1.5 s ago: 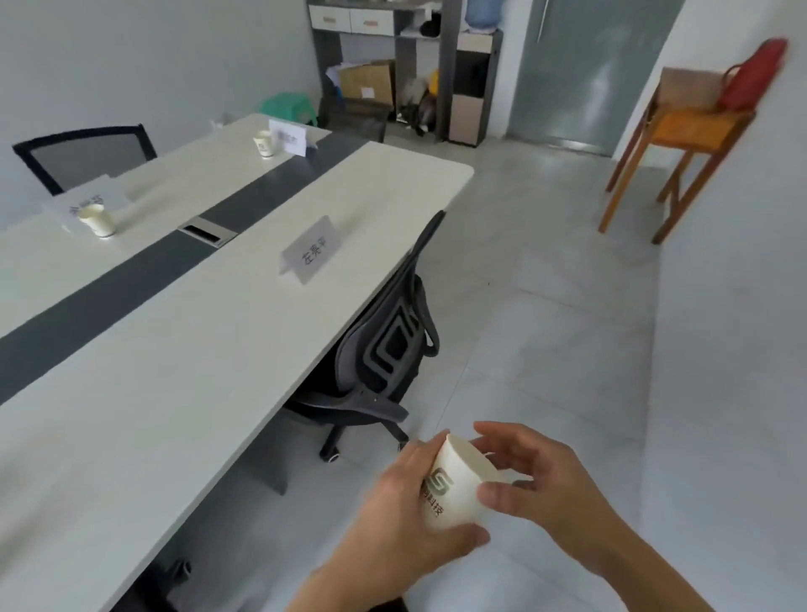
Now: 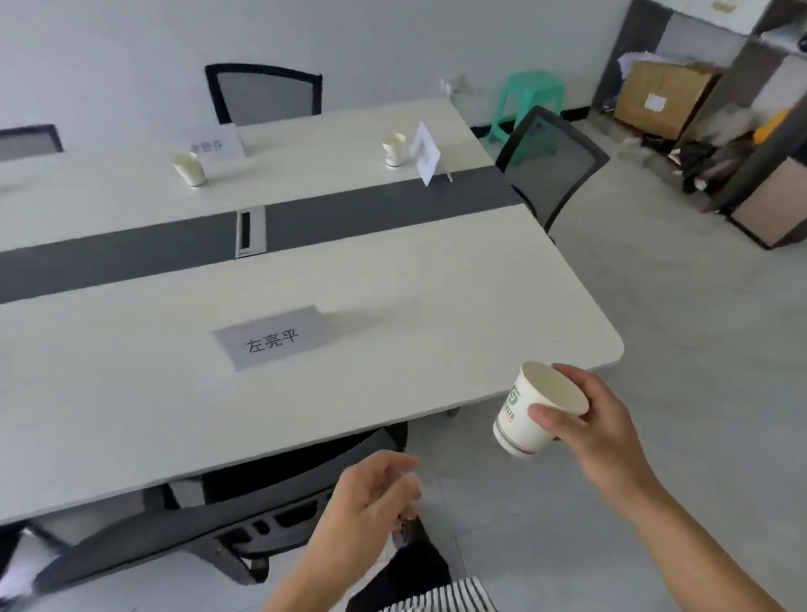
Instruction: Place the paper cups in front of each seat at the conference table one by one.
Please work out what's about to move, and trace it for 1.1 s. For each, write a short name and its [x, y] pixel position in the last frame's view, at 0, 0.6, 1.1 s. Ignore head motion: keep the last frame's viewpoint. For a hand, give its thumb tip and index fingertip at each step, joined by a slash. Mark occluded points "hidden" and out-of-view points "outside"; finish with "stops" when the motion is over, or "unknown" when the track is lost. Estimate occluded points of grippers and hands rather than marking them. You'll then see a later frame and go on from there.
white paper cup with green logo: [537, 409] [365, 274] [313, 260]
left hand: [412, 478]/[423, 468] [313, 375]/[315, 366] [341, 362]/[339, 353]
right hand: [537, 413]/[543, 371] [351, 279]/[362, 252] [308, 271]/[312, 245]

